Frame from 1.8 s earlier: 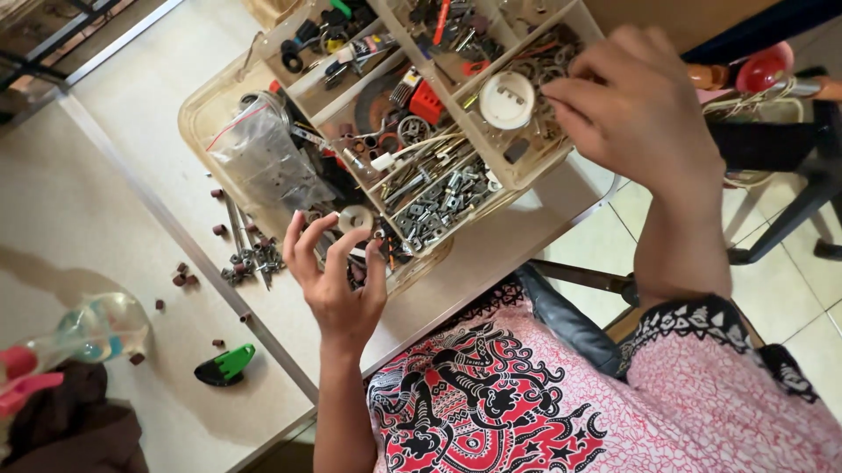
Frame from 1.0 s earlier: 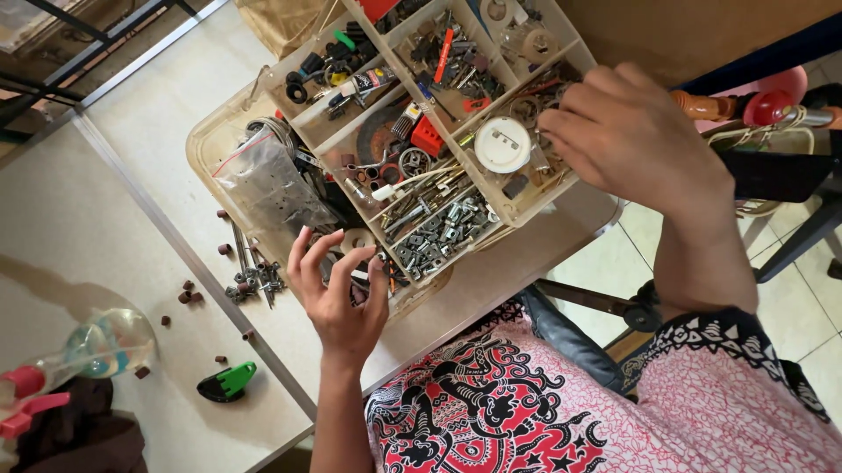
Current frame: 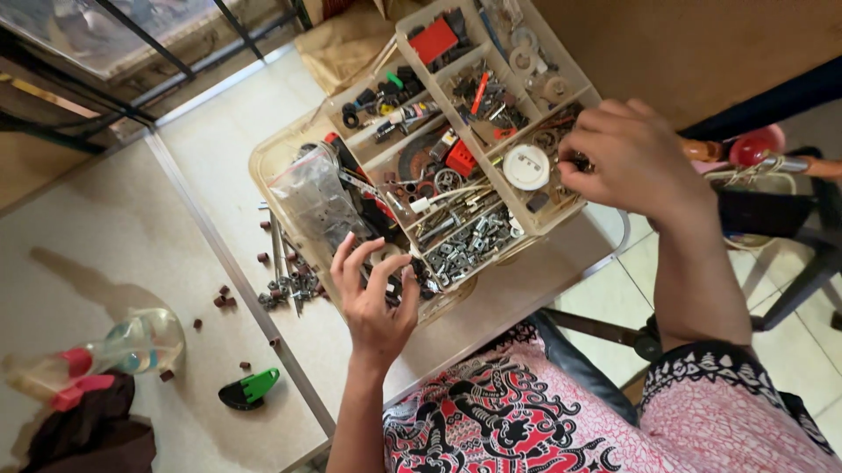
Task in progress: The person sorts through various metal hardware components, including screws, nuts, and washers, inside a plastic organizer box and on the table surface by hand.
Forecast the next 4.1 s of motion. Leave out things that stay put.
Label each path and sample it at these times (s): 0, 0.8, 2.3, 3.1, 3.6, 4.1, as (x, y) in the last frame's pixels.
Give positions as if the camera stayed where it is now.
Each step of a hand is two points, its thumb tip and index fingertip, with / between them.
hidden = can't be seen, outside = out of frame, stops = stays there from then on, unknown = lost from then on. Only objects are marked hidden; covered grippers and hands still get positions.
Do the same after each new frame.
right hand: (566, 168)/(573, 158) (484, 236)/(480, 223) (490, 258)/(465, 238) (491, 257)/(466, 227) (485, 265)/(454, 230) (384, 236)/(348, 217)

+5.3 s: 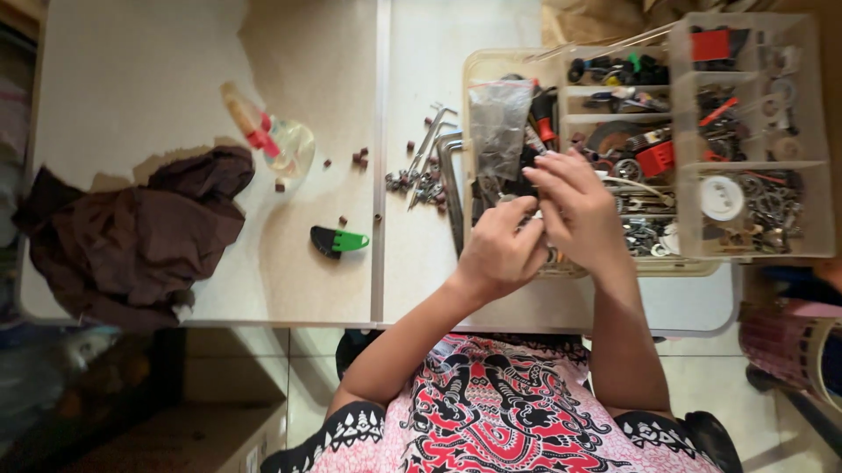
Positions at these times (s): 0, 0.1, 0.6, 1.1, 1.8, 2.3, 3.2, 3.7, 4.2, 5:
left hand: (542, 241)/(541, 221) (533, 245)/(534, 229) (426, 233)/(420, 230) (414, 226)/(408, 221) (415, 220)/(410, 214) (422, 222)/(415, 210) (428, 225)/(429, 203) (432, 222)/(433, 207) (432, 225)/(434, 213) (419, 224)/(409, 202)

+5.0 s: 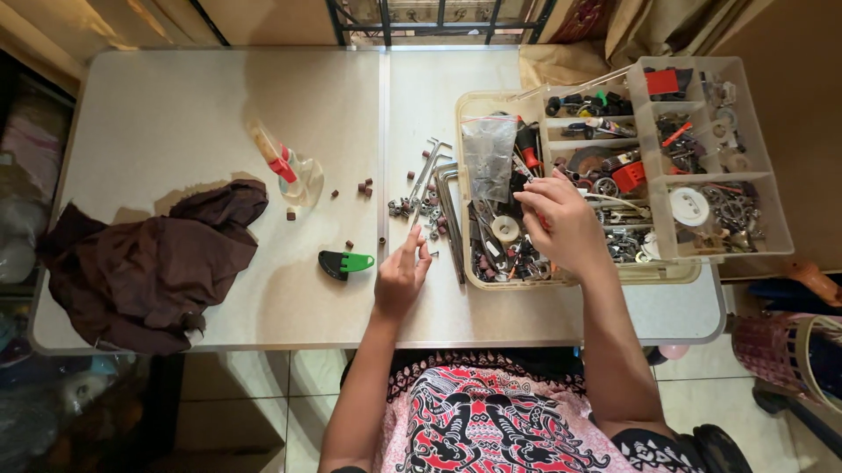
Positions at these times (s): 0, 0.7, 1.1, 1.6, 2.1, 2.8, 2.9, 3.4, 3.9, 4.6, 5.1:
short silver screw: hidden hidden (505, 202) (506, 206) (506, 205) (502, 211) (502, 212) (500, 213) (501, 214) (524, 198) (591, 196)
left hand: (423, 248)/(414, 226) (458, 220)/(465, 206) (495, 205)/(495, 171) (498, 210)/(496, 186) (498, 209)/(500, 196) (494, 219)/(495, 205) (494, 220)/(495, 206) (493, 219)/(494, 208) (491, 219)/(494, 210) (487, 222)/(494, 216) (484, 224)/(494, 218)
right hand: (527, 210)/(519, 194) (517, 208)/(511, 192) (511, 212)/(511, 197) (513, 215)/(512, 202) (513, 214)/(512, 200) (511, 219)/(507, 203) (511, 219)/(507, 203) (510, 222)/(506, 207) (510, 219)/(504, 206) (531, 206)/(534, 193) (597, 206)/(603, 194)

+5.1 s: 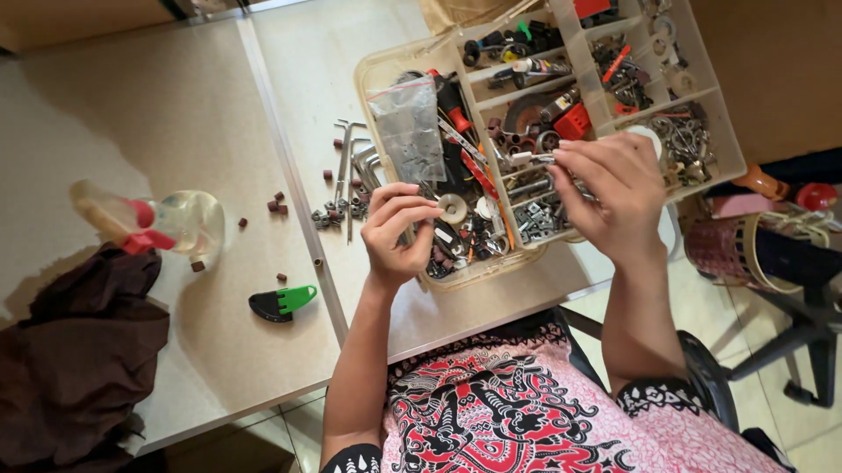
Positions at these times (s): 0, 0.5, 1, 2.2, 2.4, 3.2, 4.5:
short silver screw: (543, 159) (540, 181) hidden hidden hidden hidden hidden
right hand: (552, 168)/(557, 157) (555, 191)/(555, 176) (549, 211)/(547, 201) (535, 215)/(529, 199) (514, 207)/(506, 189) (437, 223)/(421, 198) (431, 225)/(420, 198)

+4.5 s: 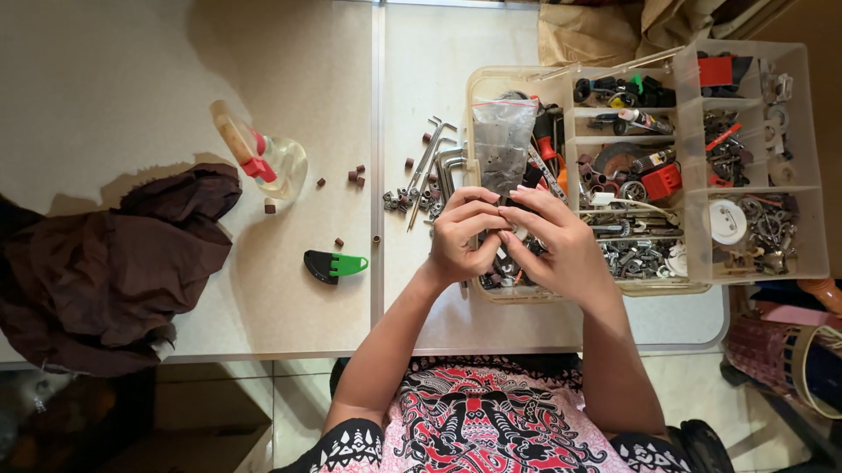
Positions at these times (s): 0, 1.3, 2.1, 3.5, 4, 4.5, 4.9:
left hand: (497, 228)/(506, 223) (444, 232)/(436, 216) (433, 244)/(426, 228) (441, 234)/(429, 225) (435, 227)/(429, 222) (427, 228)/(428, 230) (468, 238)/(450, 247)

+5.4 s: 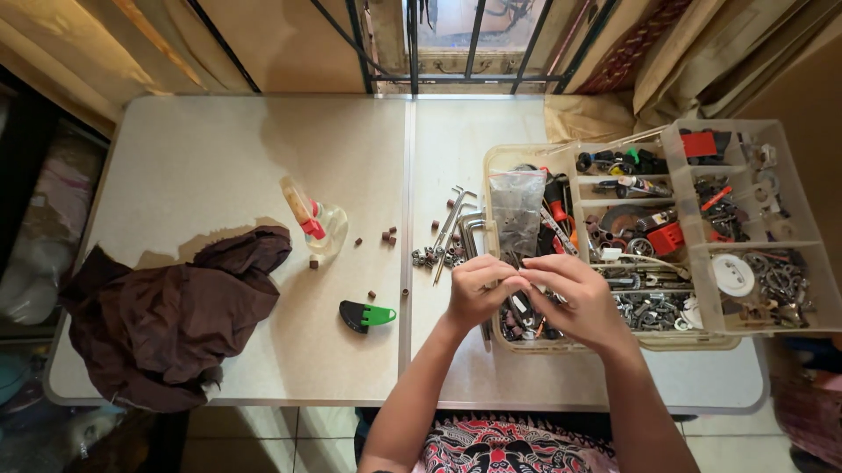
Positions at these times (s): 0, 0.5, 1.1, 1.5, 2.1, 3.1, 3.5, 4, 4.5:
small metal nut: hidden hidden (522, 275) (530, 272) (637, 285) (670, 307) (670, 310) (671, 311) hidden
right hand: (528, 290)/(525, 271) (533, 292)/(525, 275) (532, 285)/(529, 272) (538, 283)/(537, 272) (640, 292)/(645, 284) (676, 323)/(676, 314) (673, 323)/(677, 313) (679, 329)/(680, 318) (650, 333)/(645, 308)

